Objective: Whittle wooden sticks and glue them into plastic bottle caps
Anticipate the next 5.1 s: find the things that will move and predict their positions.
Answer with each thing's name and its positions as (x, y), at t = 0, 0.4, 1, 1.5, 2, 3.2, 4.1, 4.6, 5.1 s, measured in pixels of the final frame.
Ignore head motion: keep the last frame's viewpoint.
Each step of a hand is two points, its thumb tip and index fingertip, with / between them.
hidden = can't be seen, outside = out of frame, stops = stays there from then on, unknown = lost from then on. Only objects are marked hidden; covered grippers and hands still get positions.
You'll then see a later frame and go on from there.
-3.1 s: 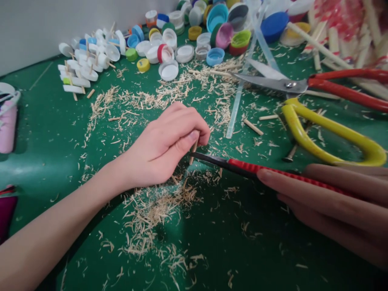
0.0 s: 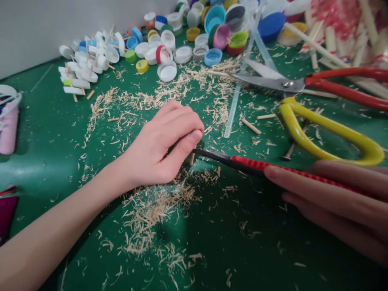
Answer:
red utility knife: (259, 167) (258, 166) (257, 175) (252, 173) (250, 173) (252, 173) (256, 171) (252, 172) (251, 174)
left hand: (209, 133)/(200, 148) (212, 134)/(201, 147) (203, 133)/(202, 146) (207, 133)/(199, 144) (207, 132)/(198, 147) (207, 131)/(195, 148) (207, 132)/(193, 149) (206, 133)/(192, 149) (205, 134)/(195, 151)
right hand: (304, 196)/(270, 170) (302, 195)/(268, 168) (293, 199)/(260, 175) (288, 197)/(258, 176) (289, 195)/(253, 175) (296, 195)/(264, 174) (297, 192)/(268, 173) (291, 191)/(263, 170) (300, 199)/(266, 177)

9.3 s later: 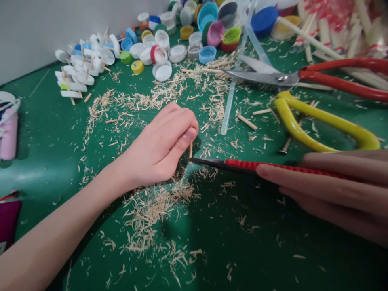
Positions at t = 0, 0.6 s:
right hand: (299, 191)/(263, 168) (291, 190)/(257, 171)

